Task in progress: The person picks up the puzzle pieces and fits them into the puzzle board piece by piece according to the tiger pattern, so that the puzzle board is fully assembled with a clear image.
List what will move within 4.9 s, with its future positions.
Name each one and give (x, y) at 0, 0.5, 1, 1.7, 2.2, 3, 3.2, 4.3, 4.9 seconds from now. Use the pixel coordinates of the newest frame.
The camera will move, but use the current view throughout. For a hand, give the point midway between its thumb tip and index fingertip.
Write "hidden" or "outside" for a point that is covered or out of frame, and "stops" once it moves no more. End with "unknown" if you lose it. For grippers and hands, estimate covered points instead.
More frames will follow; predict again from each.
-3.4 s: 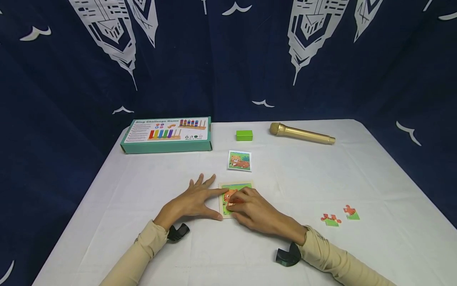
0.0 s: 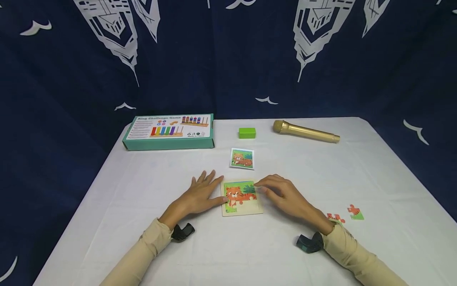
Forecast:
wide orange and green jigsaw edge piece: (336, 218) (336, 218) (336, 218) (336, 218) (336, 218) (334, 220) (335, 220) (326, 207) (293, 196)
right hand: (263, 188) (269, 189) (271, 190) (310, 193) (334, 208) (337, 216) (337, 216) (330, 209) (298, 198)

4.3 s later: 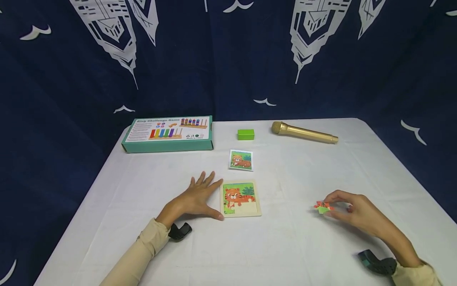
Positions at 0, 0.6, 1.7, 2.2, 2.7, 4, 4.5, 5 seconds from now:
wide orange and green jigsaw edge piece: (323, 207) (290, 196) (245, 206) (241, 206) stops
right hand: (329, 209) (296, 198) (248, 208) (244, 210) (243, 211) (250, 209) (266, 199) (327, 194)

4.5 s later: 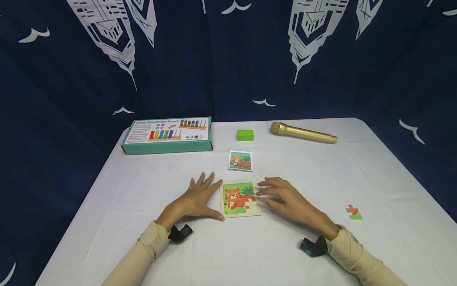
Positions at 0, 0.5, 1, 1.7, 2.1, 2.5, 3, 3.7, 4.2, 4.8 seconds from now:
orange and green jigsaw corner piece: (354, 212) (354, 212) (354, 212) (350, 208) (343, 201) (318, 195) (285, 194) (256, 202) (252, 203) (251, 205)
right hand: (265, 200) (326, 194) (354, 209) (355, 208) (347, 201) (321, 194) (289, 195) (259, 203) stops

